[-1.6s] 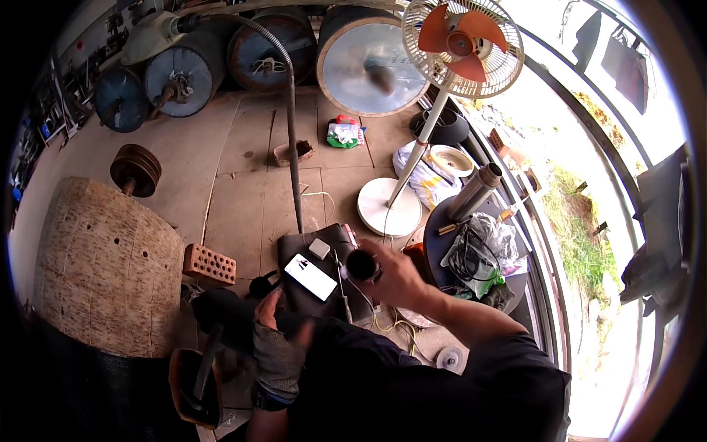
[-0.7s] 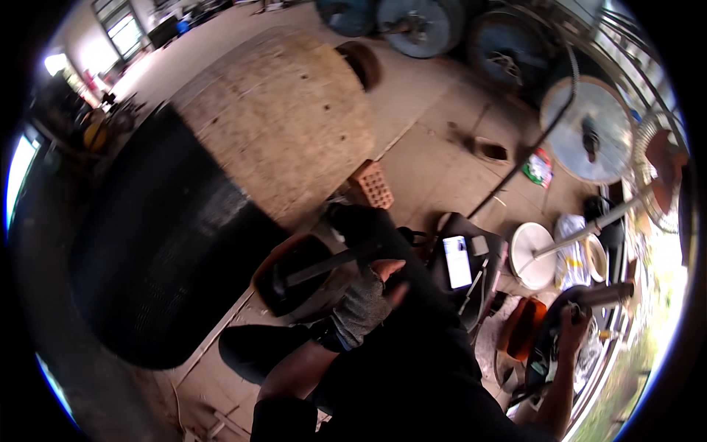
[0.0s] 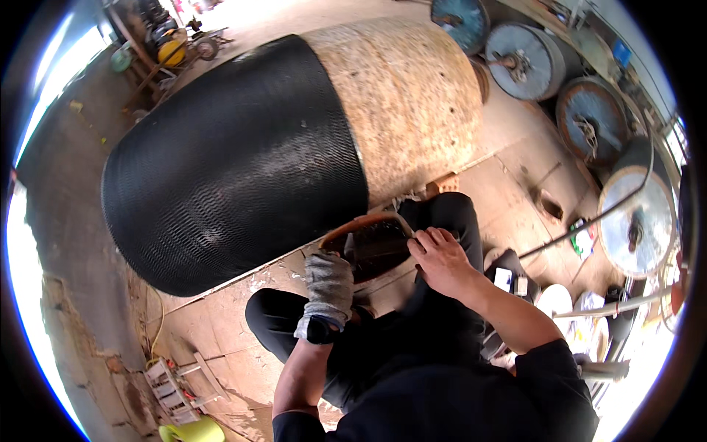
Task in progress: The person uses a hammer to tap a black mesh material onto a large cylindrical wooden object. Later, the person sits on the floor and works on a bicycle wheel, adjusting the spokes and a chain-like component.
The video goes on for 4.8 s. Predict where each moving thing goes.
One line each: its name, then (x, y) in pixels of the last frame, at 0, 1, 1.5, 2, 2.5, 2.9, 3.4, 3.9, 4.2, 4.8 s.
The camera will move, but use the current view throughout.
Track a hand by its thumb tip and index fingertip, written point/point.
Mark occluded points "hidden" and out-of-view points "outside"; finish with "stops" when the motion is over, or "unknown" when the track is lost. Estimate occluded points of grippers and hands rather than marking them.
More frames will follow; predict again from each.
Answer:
steel hammer: (349, 250) (399, 164) (378, 163) (446, 185) (397, 189) (396, 187) (391, 182) (446, 189) (434, 194) (403, 187)
large wooden drum half wrapped in black mesh: (315, 149) (315, 149) (307, 137) (313, 144) (310, 159) stops
left hand: (333, 257)/(327, 263) (285, 148)/(290, 137) (271, 134)/(276, 112) (269, 127)/(274, 103) (349, 168)/(355, 148) (360, 178)/(353, 143) (366, 170)/(338, 136) (388, 266)/(380, 261) (384, 270)/(377, 269) (388, 272)/(383, 274)
right hand: (423, 261)/(415, 245) (411, 193)/(416, 181) (390, 179)/(396, 171) (409, 165)/(409, 160) (410, 211)/(416, 201) (410, 206)/(415, 196) (405, 198)/(412, 193) (429, 201)/(426, 203) (426, 209)/(418, 208) (414, 201)/(416, 203)

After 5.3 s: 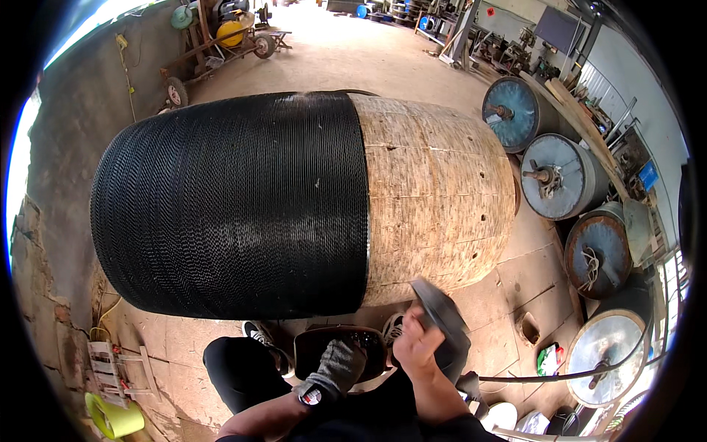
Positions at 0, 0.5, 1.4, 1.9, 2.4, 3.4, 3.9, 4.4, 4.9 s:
steel hammer: (435, 314) (406, 283) (395, 308) (395, 309) (398, 309) (391, 296) (422, 331) (395, 297) (445, 328)
large wooden drum half wrapped in black mesh: (316, 204) (316, 204) (316, 204) (316, 204) (316, 204) (316, 204) (316, 204) (320, 225) (319, 225)
left hand: (358, 348)/(350, 350) (357, 345)/(356, 347) (326, 269)/(345, 247) (359, 297)/(370, 268) (372, 288)/(364, 257) (369, 366)/(363, 366) (374, 366)/(373, 360) (303, 288)/(308, 274) (313, 281)/(323, 262)
right hand: (401, 311)/(405, 304) (404, 311)/(409, 305) (392, 333)/(399, 335) (394, 334)/(402, 332) (395, 327)/(404, 322) (395, 321)/(399, 325) (409, 341)/(410, 341) (399, 323)/(404, 319) (415, 332)/(421, 327)

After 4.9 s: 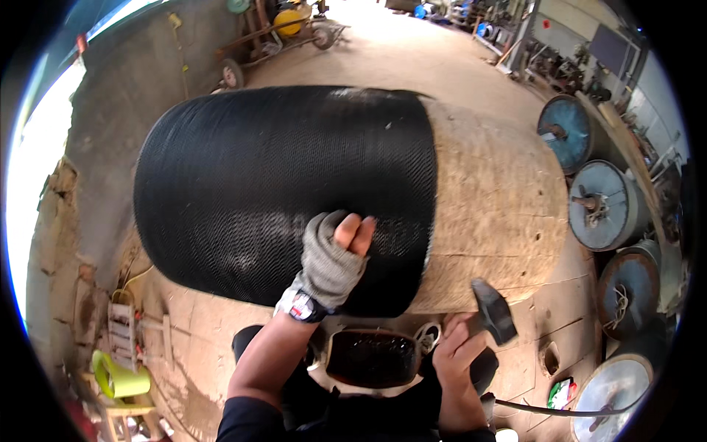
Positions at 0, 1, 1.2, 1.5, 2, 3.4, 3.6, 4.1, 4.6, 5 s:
steel hammer: (486, 316) (443, 293) (446, 291) (446, 289) (488, 321) (473, 307) (467, 307) (446, 284) (446, 303) (444, 307)
large wooden drum half wrapped in black mesh: (365, 201) (376, 207) (376, 207) (376, 207) (376, 207) (376, 207) (372, 207) (372, 209) (380, 220) (380, 220)
left hand: (356, 241)/(372, 218) (413, 276)/(425, 243) (423, 274)/(427, 237) (426, 267)/(425, 231) (403, 365)/(395, 360) (384, 286)/(397, 270) (357, 244)/(372, 226) (350, 244)/(369, 226) (376, 261)/(398, 250) (409, 294)/(425, 271)
right hand: (455, 316)/(461, 312) (437, 322)/(446, 318) (440, 317)/(450, 312) (443, 318)/(453, 313) (470, 332)/(485, 310) (451, 322)/(458, 304) (455, 327)/(458, 321) (440, 314)/(449, 311) (437, 327)/(445, 331) (439, 332)/(447, 337)

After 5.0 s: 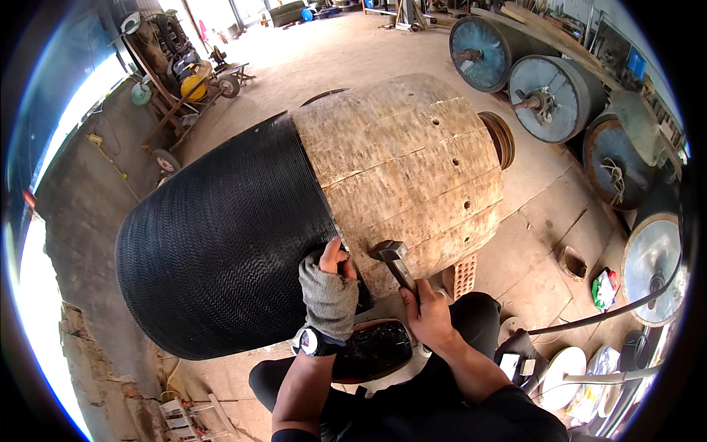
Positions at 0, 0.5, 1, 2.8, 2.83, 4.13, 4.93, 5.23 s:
steel hammer: (395, 265) (410, 268) (402, 263) (394, 259) (395, 268) (400, 292) (411, 292) (406, 291)
large wooden drum half wrapped in black mesh: (314, 214) (314, 214) (314, 214) (314, 220) (314, 227) (322, 234) stops
left hand: (345, 268)/(338, 240) (358, 280)/(323, 249) (408, 342)/(400, 343) (284, 269)/(281, 250) (282, 270)/(279, 250) (368, 292)/(352, 262) (411, 357)/(399, 351) (403, 350)/(394, 352)
right hand: (404, 292)/(415, 293) (399, 290)/(411, 289) (400, 294)/(405, 296) (401, 286)/(408, 281) (401, 291)/(407, 285) (408, 315)/(415, 305) stops

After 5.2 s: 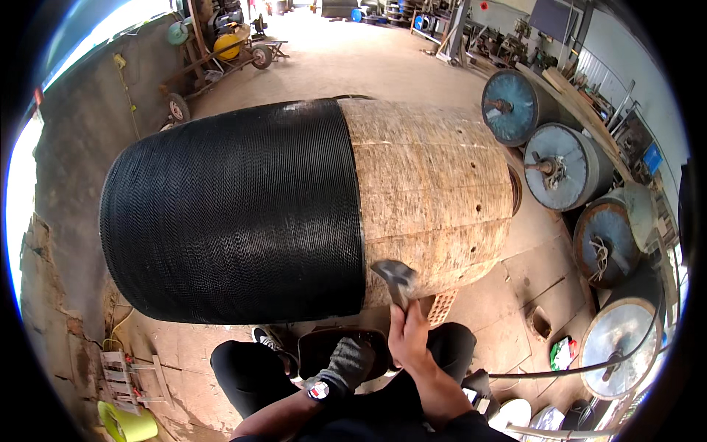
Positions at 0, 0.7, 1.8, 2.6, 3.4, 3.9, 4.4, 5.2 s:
steel hammer: (397, 284) (414, 293) (429, 330) (397, 305) (402, 298) (424, 308) (404, 302) (452, 337)
large wooden drum half wrapped in black mesh: (317, 210) (317, 210) (326, 212) (328, 224) stops
left hand: (368, 351)/(358, 351) (382, 354)/(374, 351) (298, 229)/(308, 214) (360, 296)/(367, 274) (373, 296)/(365, 265) (378, 363)/(372, 360) (386, 360)/(380, 359) (318, 263)/(325, 250)
right hand: (396, 308)/(401, 305) (404, 311)/(407, 310) (399, 316)/(412, 306) (400, 328)/(410, 329) (404, 328)/(413, 325) (411, 331)/(412, 327) (406, 326)/(408, 326) (417, 332)/(416, 329)

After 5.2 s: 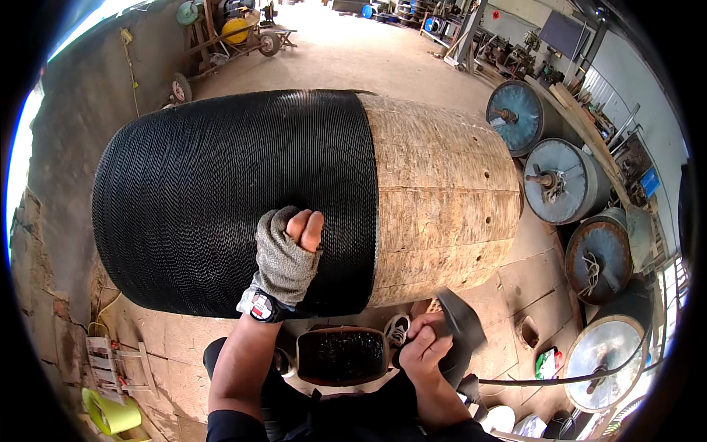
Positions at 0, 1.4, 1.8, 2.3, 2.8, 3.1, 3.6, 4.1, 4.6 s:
steel hammer: (453, 322) (401, 302) (402, 298) (415, 297) (402, 301) (405, 297) (402, 295) (414, 301) (420, 306)
large wooden drum half wrapped in black mesh: (320, 203) (324, 222) stops
left hand: (310, 231)/(321, 212) (367, 287)/(377, 269) (375, 284)/(376, 257) (377, 289)/(375, 259) (365, 369)/(357, 362) (358, 360)/(352, 360) (369, 362)/(361, 363) (375, 373)/(367, 370) (355, 340)/(357, 339)
right hand: (414, 315)/(413, 313) (401, 327)/(410, 324) (401, 324)/(412, 319) (410, 321)/(418, 313) (399, 322)/(409, 314) (399, 322)/(407, 315) (396, 322)/(404, 313) (403, 327)/(406, 322) (406, 324)/(407, 323)

